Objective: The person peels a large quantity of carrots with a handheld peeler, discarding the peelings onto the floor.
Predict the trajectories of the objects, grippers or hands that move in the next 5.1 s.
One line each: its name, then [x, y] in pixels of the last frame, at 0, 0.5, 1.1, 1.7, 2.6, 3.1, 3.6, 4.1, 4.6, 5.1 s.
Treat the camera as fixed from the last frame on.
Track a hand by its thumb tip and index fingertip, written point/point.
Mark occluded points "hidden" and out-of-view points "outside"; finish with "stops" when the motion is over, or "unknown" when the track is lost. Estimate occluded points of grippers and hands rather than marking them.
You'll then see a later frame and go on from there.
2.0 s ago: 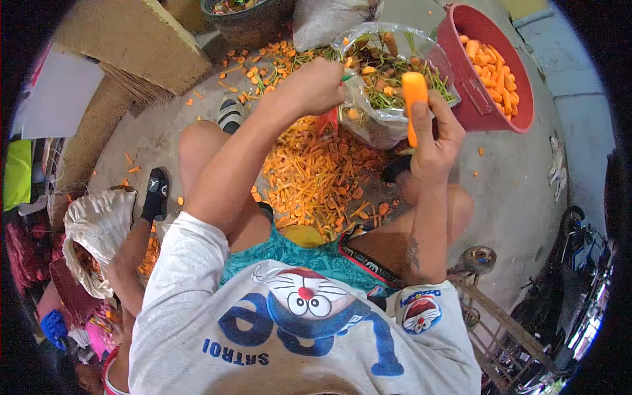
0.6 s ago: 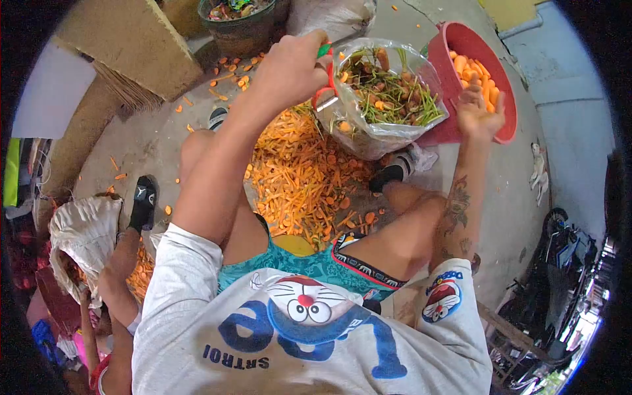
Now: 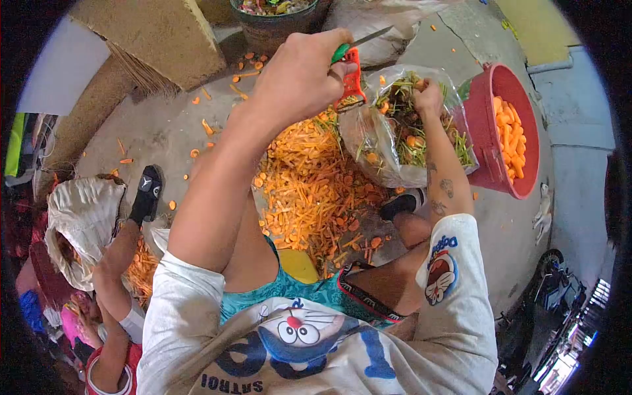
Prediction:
red-orange peeler: [351, 84] [376, 120] [384, 142] [432, 135] [446, 184] [430, 132] [432, 140] [451, 190] [420, 111] [449, 189]
green-handled knife: [354, 44] [385, 85] [382, 106] [405, 87] [424, 143] [392, 85] [398, 99] [428, 142] [376, 74] [425, 153]
carrot: hidden [429, 118] [452, 176] [445, 193] [451, 188] [450, 196] [454, 190] [457, 195] [453, 197] [460, 195]
left hand: [345, 61]/[344, 50] [380, 93]/[376, 79] [390, 124]/[381, 111] [436, 120]/[431, 108] [453, 165]/[450, 147] [428, 113]/[417, 105] [436, 126]/[427, 117] [458, 177]/[456, 165] [419, 95]/[411, 87] [455, 170]/[452, 156]
right hand: [417, 89]/[423, 82] [433, 111]/[431, 106] [463, 185]/[460, 168] [466, 183]/[446, 163] [467, 182]/[449, 159] [469, 193]/[453, 164] [471, 193]/[452, 172] [475, 186]/[459, 161] [471, 197]/[451, 172] [475, 186]/[456, 164]

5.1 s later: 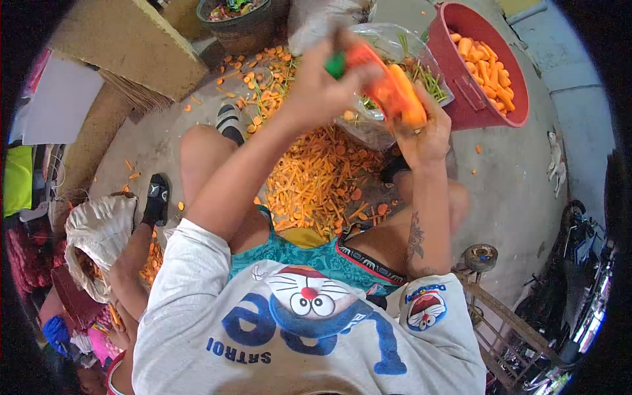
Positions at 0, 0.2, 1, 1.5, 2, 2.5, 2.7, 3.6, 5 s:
red-orange peeler: [379, 84] [332, 29] [347, 105] [323, 114] [297, 59] [285, 45] [288, 49] [332, 101] [332, 25]
green-handled knife: [337, 57] [280, 20] [361, 69] [340, 69] [291, 25] [284, 17] [287, 18] [347, 54] [275, 10]
carrot: [407, 97] [405, 102] [414, 92] [425, 96] hidden hidden hidden hidden hidden
left hand: [375, 63]/[367, 52] [327, 22]/[322, 20] [347, 82]/[345, 70] [330, 85]/[323, 79] [292, 41]/[284, 30] [280, 34]/[271, 27] [284, 36]/[275, 27] [339, 65]/[334, 55] [322, 11]/[313, 7]
right hand: [418, 82]/[392, 69] [422, 92]/[397, 80] [437, 78]/[411, 67] [442, 80]/[420, 77] [383, 40]/[379, 41] [345, 68]/[354, 63] [347, 60]/[358, 56] [385, 75]/[388, 65] [417, 81]/[389, 65]

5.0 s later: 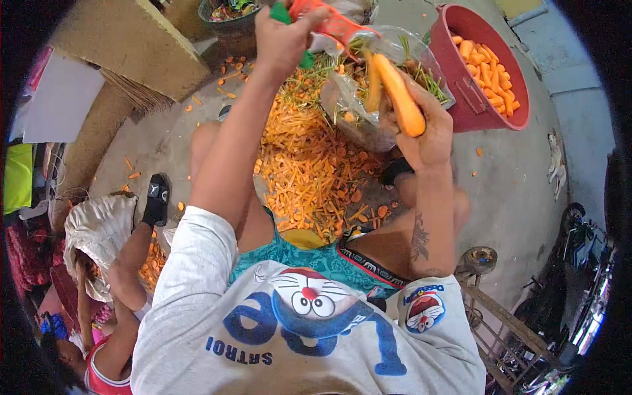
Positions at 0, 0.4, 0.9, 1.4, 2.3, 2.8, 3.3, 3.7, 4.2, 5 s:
red-orange peeler: [336, 27] [331, 23] [387, 87] [362, 49] [339, 38] [384, 82] [331, 24] [344, 114] [366, 114] [300, 88]
green-handled knife: [278, 11] [271, 11] [337, 50] [306, 24] [280, 18] [323, 37] [265, 16] [357, 67] [380, 74] [307, 45]
carrot: [399, 95] [398, 90] [410, 100] [406, 102] [400, 91] [410, 104] [403, 98] [394, 89] [398, 83] hidden
left hand: [326, 13]/[317, 9] [320, 9]/[312, 9] [373, 48]/[361, 42] [368, 42]/[357, 30] [327, 25]/[316, 18] [370, 53]/[359, 42] [318, 15]/[309, 10] [350, 83]/[350, 69] [365, 84]/[359, 69] [301, 58]/[296, 48]
right hand: [420, 84]/[392, 68] [421, 86]/[389, 71] [416, 79]/[389, 65] [422, 85]/[397, 74] [416, 84]/[387, 66] [421, 78]/[399, 65] [420, 91]/[388, 78] [415, 90]/[386, 85] [402, 78]/[392, 80] [384, 56]/[380, 53]

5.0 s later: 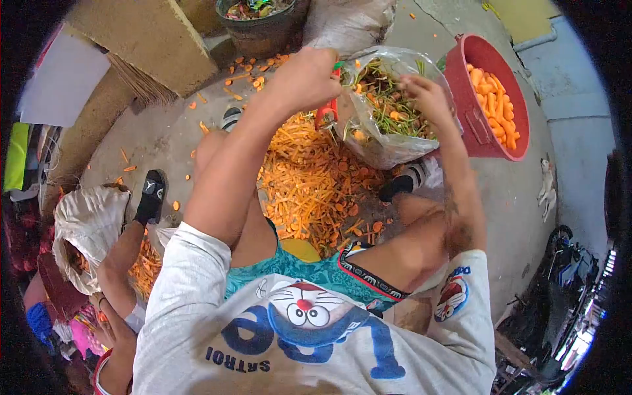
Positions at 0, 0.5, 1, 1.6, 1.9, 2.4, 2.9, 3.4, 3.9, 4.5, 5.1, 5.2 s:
red-orange peeler: [327, 109] [307, 94] [318, 102] [344, 116] [326, 134] [352, 125] [380, 81] [415, 123] [366, 59] [409, 119] [389, 93] [412, 122]
green-handled knife: [340, 65] [320, 44] [330, 57] [362, 74] [354, 95] [367, 83] [338, 44] [376, 78] [316, 34] [365, 71] [346, 61] [365, 75]
carrot: hidden hidden hidden [406, 103] [388, 132] [415, 114] [418, 121] [423, 125] [420, 132] [427, 136] [423, 127] [423, 129]
left hand: [333, 78]/[328, 66] [308, 62]/[304, 53] [324, 70]/[319, 58] [351, 85]/[344, 73] [344, 109]/[339, 96] [360, 93]/[354, 82] [385, 74]/[373, 66] [414, 114]/[406, 100] [364, 57]/[355, 50] [410, 97]/[399, 83] [388, 82]/[379, 71] [406, 97]/[398, 83]
right hand: [405, 83]/[401, 79] [366, 98]/[358, 86] [363, 100]/[356, 89] [421, 90]/[407, 83] [384, 125]/[384, 111] [414, 114]/[409, 108] [430, 111]/[414, 98] [436, 112]/[414, 100] [434, 121]/[412, 111] [437, 120]/[415, 104] [434, 120]/[410, 107] [432, 121]/[413, 106]

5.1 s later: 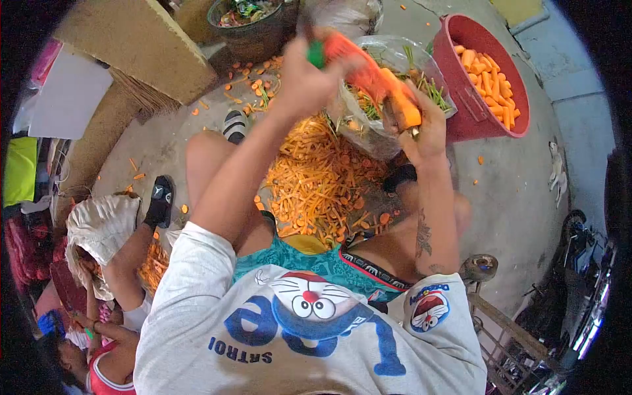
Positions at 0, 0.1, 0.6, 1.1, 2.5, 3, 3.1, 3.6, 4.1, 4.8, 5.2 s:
red-orange peeler: [359, 69] [383, 92] [331, 39] [352, 61] [345, 108] [346, 135] [327, 130] [319, 108] [308, 92] [320, 61] [366, 77]
green-handled knife: [313, 45] [329, 54] [280, 26] [304, 43] [354, 70] [370, 85] [346, 85] [326, 61] [317, 50] [297, 35] [330, 42]
carrot: hidden hidden hidden hidden hidden hidden hidden hidden hidden [411, 57] [395, 109]
left hand: [356, 59]/[346, 50] [373, 69]/[363, 57] [326, 37]/[315, 31] [347, 53]/[331, 47] [345, 82]/[339, 73] [349, 101]/[346, 88] [339, 99]/[332, 90] [321, 75]/[316, 66] [311, 64]/[303, 58] [317, 51]/[306, 41] [370, 69]/[359, 70]
right hand: [411, 91]/[386, 82] [409, 93]/[389, 82] [410, 92]/[387, 83] [411, 88]/[387, 77] [425, 80]/[400, 68] [390, 102]/[388, 99] [399, 100]/[392, 97] [404, 61]/[399, 63] [349, 76]/[356, 75] [418, 53]/[406, 53] [408, 96]/[388, 84]

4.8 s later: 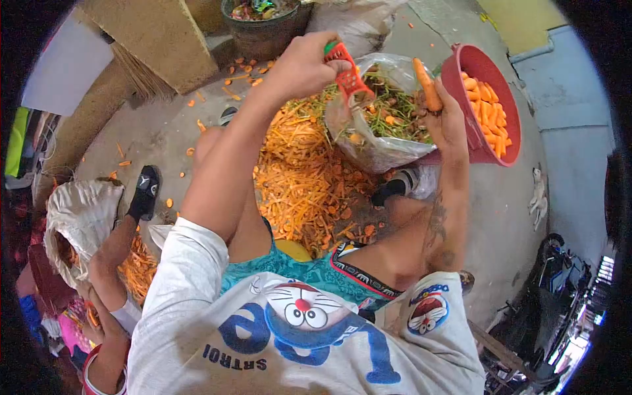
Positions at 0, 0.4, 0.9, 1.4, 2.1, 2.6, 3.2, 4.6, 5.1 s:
red-orange peeler: [348, 77] [394, 103] [412, 129] [390, 90] [396, 101] [376, 68] [412, 132] [360, 147] [374, 160]
green-handled knife: [330, 46] [368, 63] [388, 84] [347, 61] [355, 66] [328, 65] [377, 87] [378, 109] [401, 119]
carrot: [428, 86] [410, 134] [423, 151] [415, 142] [418, 150] [416, 142] [424, 156] [429, 148] [421, 140]
left hand: [347, 66]/[336, 54] [400, 97]/[387, 95] [406, 100]/[396, 90] [386, 73]/[379, 65] [400, 94]/[391, 79] [367, 47]/[358, 43] [412, 116]/[409, 102] [370, 121]/[366, 110] [379, 125]/[377, 114]
right hand: [435, 84]/[423, 80] [424, 125]/[407, 110] [436, 131]/[417, 114] [431, 134]/[413, 116] [430, 135]/[413, 116] [432, 141]/[409, 120] [438, 138]/[419, 118] [444, 137]/[421, 120] [418, 136]/[411, 136]

